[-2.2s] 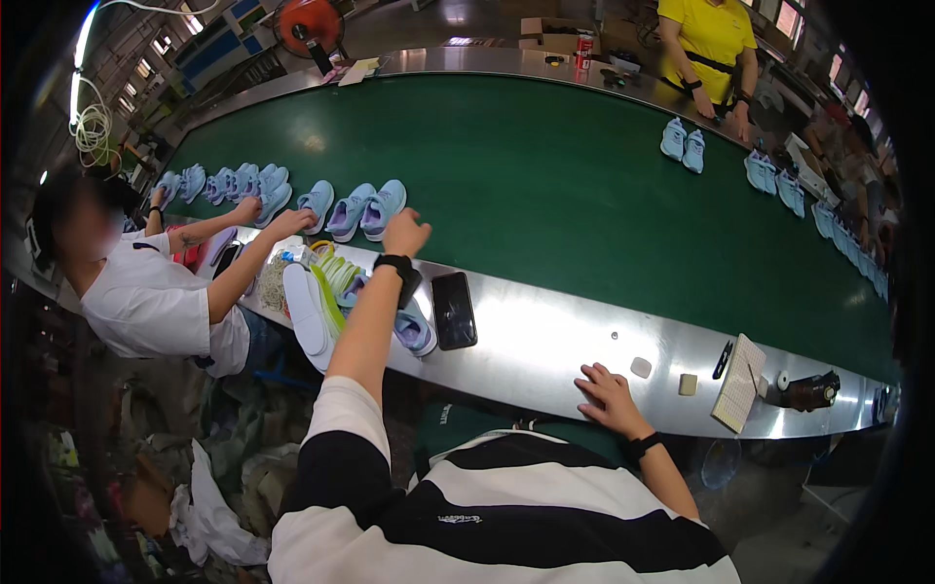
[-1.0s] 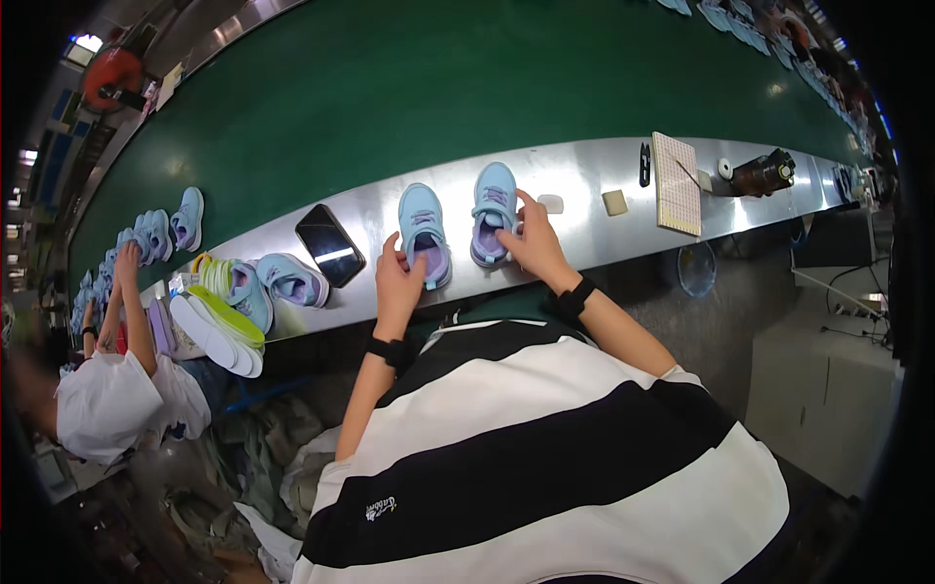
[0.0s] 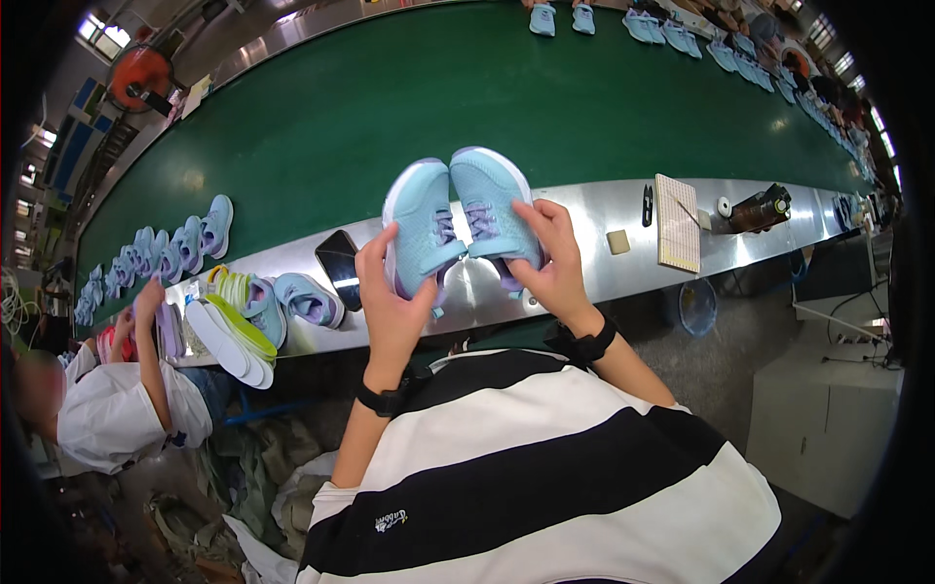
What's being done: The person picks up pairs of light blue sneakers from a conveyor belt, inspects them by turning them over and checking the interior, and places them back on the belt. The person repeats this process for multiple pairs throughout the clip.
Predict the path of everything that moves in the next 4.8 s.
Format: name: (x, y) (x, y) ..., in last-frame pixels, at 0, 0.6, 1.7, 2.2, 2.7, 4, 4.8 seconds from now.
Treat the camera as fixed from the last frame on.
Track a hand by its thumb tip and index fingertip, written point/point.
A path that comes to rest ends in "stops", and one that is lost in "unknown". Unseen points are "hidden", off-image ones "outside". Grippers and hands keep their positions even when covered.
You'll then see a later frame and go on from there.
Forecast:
light blue sneaker (left foot): (419, 226) (445, 262) (579, 15) (555, 12) (555, 12) (453, 272) (422, 232)
light blue sneaker (right foot): (494, 215) (485, 251) (543, 14) (526, 11) (526, 11) hidden hidden
light blue sneaker (left foot): hidden (198, 239) (198, 239) (198, 239) (198, 239) (458, 264) (429, 225)
light blue sneaker (right foot): (216, 226) (216, 226) (216, 226) (216, 226) (236, 211) (500, 258) (499, 211)
left hand: (429, 276)/(390, 224) (419, 268)/(428, 263) (410, 286)/(419, 291) (415, 279)/(422, 284) (255, 230)/(243, 223) (450, 296)/(430, 272) (427, 281)/(402, 231)
right hand: (514, 257)/(515, 201) (490, 267)/(496, 231) outside (504, 282)/(504, 258) (522, 329)/(510, 276) (510, 288)/(513, 251) (511, 258)/(520, 191)

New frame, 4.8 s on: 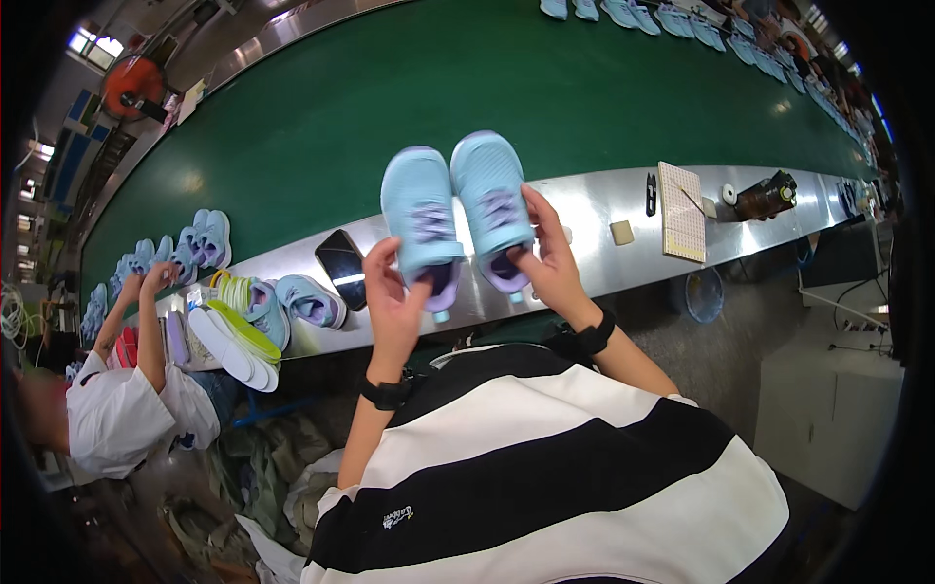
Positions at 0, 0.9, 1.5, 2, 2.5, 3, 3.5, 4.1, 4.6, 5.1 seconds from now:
light blue sneaker (left foot): (422, 226) (438, 268) stops
light blue sneaker (right foot): (494, 209) (487, 232) (479, 262) (486, 261) (487, 318) (493, 328) (494, 329) (497, 330) (497, 327) (513, 247)
black thread snips: (652, 193) (652, 193) (652, 193) (652, 193) (651, 186) (627, 178) (519, 283) (521, 285) (525, 285) (522, 244)
left hand: (425, 281)/(397, 231) (429, 296)/(421, 276) (435, 244)/(429, 232) (416, 243)/(406, 220) (489, 297)/(473, 241) (506, 306)/(489, 252) (512, 306)/(495, 254) (516, 308)/(498, 254) (515, 304)/(496, 255) (450, 251)/(423, 225)
right hand: (511, 255)/(518, 185) (516, 267)/(508, 202) (512, 291)/(494, 225) (510, 283)/(491, 233) (648, 194)/(665, 189) (627, 190)/(633, 188) (521, 303)/(522, 270) (531, 283)/(543, 269) (532, 287)/(540, 274) (513, 270)/(512, 235)

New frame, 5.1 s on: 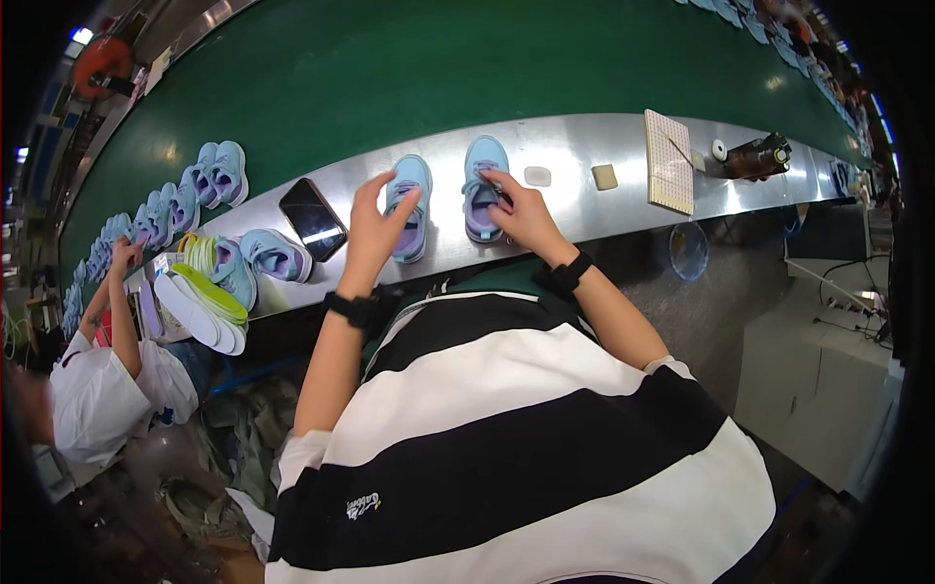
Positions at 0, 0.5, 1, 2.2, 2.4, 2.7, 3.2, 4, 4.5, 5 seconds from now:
light blue sneaker (left foot): (409, 207) (445, 189) (437, 169) outside stops
light blue sneaker (right foot): (485, 190) (489, 188) (479, 203) outside stops
light blue sneaker (left foot): (207, 174) (207, 174) (207, 174) (216, 162) (223, 159) (229, 150) (395, 229) (330, 189) (348, 174) (383, 209)
light blue sneaker (right foot): (231, 172) (231, 172) (231, 172) (247, 154) (257, 158) (275, 138) (437, 210) (425, 156) (422, 151) (433, 186)
black thread snips: (494, 185) (602, 144) (597, 151) stops
left hand: (416, 194)/(387, 169) (438, 211)/(424, 195) (381, 221)/(387, 227) (275, 178)/(254, 166) (275, 193)/(257, 174) (289, 165)/(270, 150) (398, 258)/(381, 242) (351, 252)/(325, 214) (326, 194)/(325, 175) (347, 236)/(366, 237)
right hand: (486, 213)/(484, 176) (592, 152)/(600, 117) (476, 184)/(467, 173) (505, 227)/(504, 210) (523, 225)/(523, 211) (478, 232)/(476, 219) (457, 234)/(462, 202) (468, 213)/(443, 163) (427, 170)/(444, 120) (431, 227)/(406, 231)

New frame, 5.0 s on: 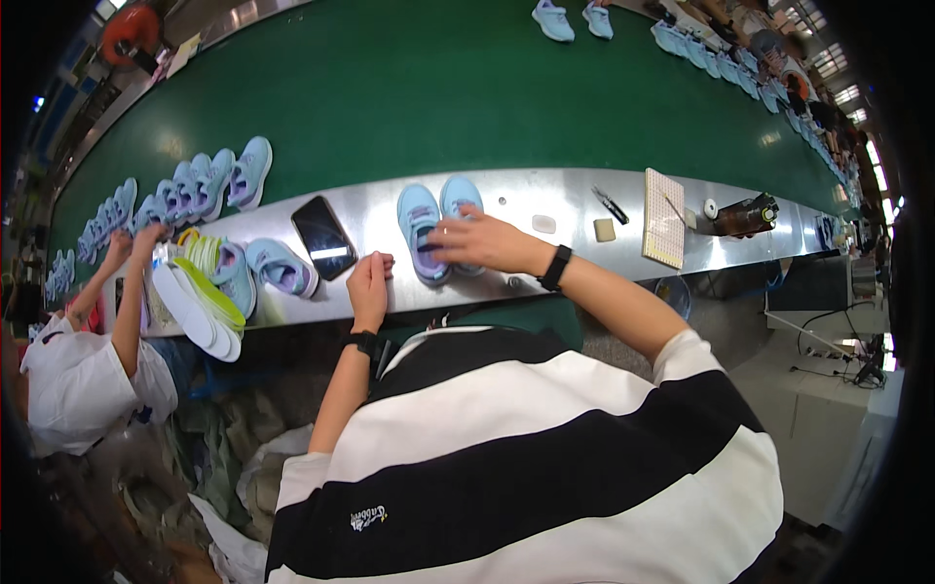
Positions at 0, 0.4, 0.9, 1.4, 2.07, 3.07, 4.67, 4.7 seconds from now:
light blue sneaker (left foot): (422, 232) (498, 174) (550, 0) stops
light blue sneaker (right foot): (463, 219) (473, 199) (503, 4) stops
light blue sneaker (left foot): (216, 184) (216, 184) (216, 184) (223, 175) (237, 157) (399, 259) (395, 221) (399, 231)
light blue sneaker (right foot): (250, 172) (250, 172) (250, 172) (260, 168) (279, 144) (441, 247) (462, 197) (468, 201)
left hand: (374, 255)/(390, 259) (375, 260)/(387, 266) (376, 259)/(386, 265) (266, 204)/(249, 186) (270, 177)/(258, 166) (404, 290)/(377, 264) (396, 262)/(371, 226) (404, 271)/(378, 233)
right hand: (461, 255)/(439, 256) (500, 216)/(510, 204) outside (542, 266)/(542, 257) (467, 274)/(464, 261) (455, 277)/(464, 236) (481, 236)/(491, 177) (489, 241)/(497, 180)

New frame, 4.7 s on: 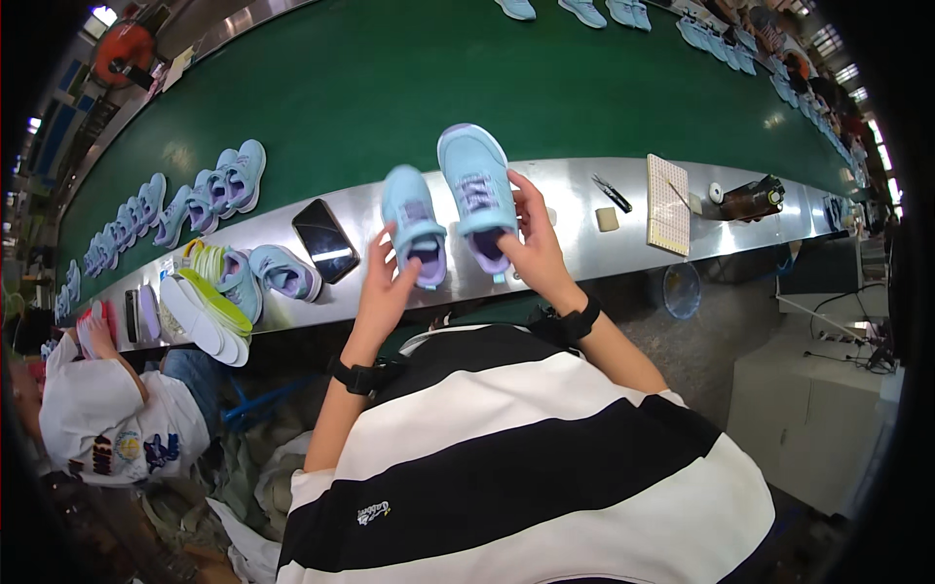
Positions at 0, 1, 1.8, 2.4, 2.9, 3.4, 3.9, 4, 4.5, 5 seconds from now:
light blue sneaker (left foot): (415, 226) (405, 224) (405, 224) (427, 224) (511, 122) outside hidden hidden hidden hidden
light blue sneaker (right foot): (479, 197) (510, 282) (505, 271) (469, 214) (490, 156) outside stops
light blue sneaker (left foot): hidden (244, 169) (244, 169) (244, 169) (244, 169) (244, 169) (257, 158) (260, 156) (413, 259) (385, 218)
light blue sneaker (right foot): (247, 174) (247, 174) (247, 174) (247, 174) (247, 174) (247, 174) (272, 152) (277, 141) (445, 232) (446, 199)
left hand: (421, 264)/(394, 228) (443, 257)/(436, 242) (373, 231)/(379, 228) (421, 265)/(415, 237) (409, 289)/(406, 274) (349, 246)/(349, 239) (298, 195)/(286, 178) (307, 180)/(293, 164) (420, 278)/(393, 254) (361, 237)/(382, 220)
right hand: (500, 233)/(506, 174) (545, 299)/(531, 260) (537, 287)/(530, 237) (464, 251)/(447, 249) (514, 131)/(530, 127) (502, 61)/(505, 44) (548, 257)/(547, 243) (536, 249)/(534, 237) (474, 255)/(485, 227) (469, 239)/(458, 207)

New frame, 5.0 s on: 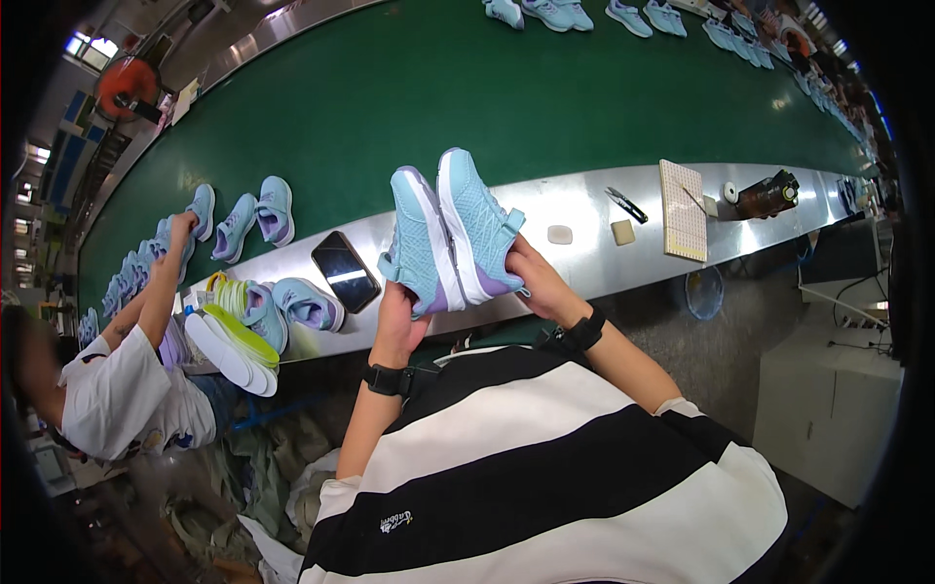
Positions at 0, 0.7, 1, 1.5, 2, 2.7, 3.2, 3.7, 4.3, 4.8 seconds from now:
light blue sneaker (left foot): (416, 244) (415, 247) (424, 243) (443, 263) (510, 222) outside stops
light blue sneaker (right foot): (478, 225) (479, 228) (478, 225) (484, 249) (503, 276) (487, 1) stops
light blue sneaker (left foot): (235, 228) (235, 228) (235, 228) (235, 228) (235, 228) (235, 228) (267, 210) (276, 202) (454, 296) (427, 244)
light blue sneaker (right foot): (275, 210) (275, 210) (275, 210) (275, 210) (275, 210) (275, 210) (313, 191) (311, 187) (477, 244) (487, 231)
left hand: (392, 263)/(412, 245) (417, 276)/(388, 234) (394, 249)/(400, 229) (413, 282)/(419, 284) (416, 286)/(422, 291) (390, 262)/(387, 260) (323, 225)/(312, 212) (315, 213)/(302, 199) (462, 318)/(433, 288) (420, 278)/(415, 250)
right hand: (498, 260)/(484, 229) (490, 256)/(508, 189) (486, 238)/(508, 201) (484, 273)/(467, 272) (519, 252)/(525, 243) (477, 169)/(473, 158) (515, 299)/(513, 288) (503, 296)/(502, 287) (495, 261)/(501, 224) (503, 257)/(489, 228)

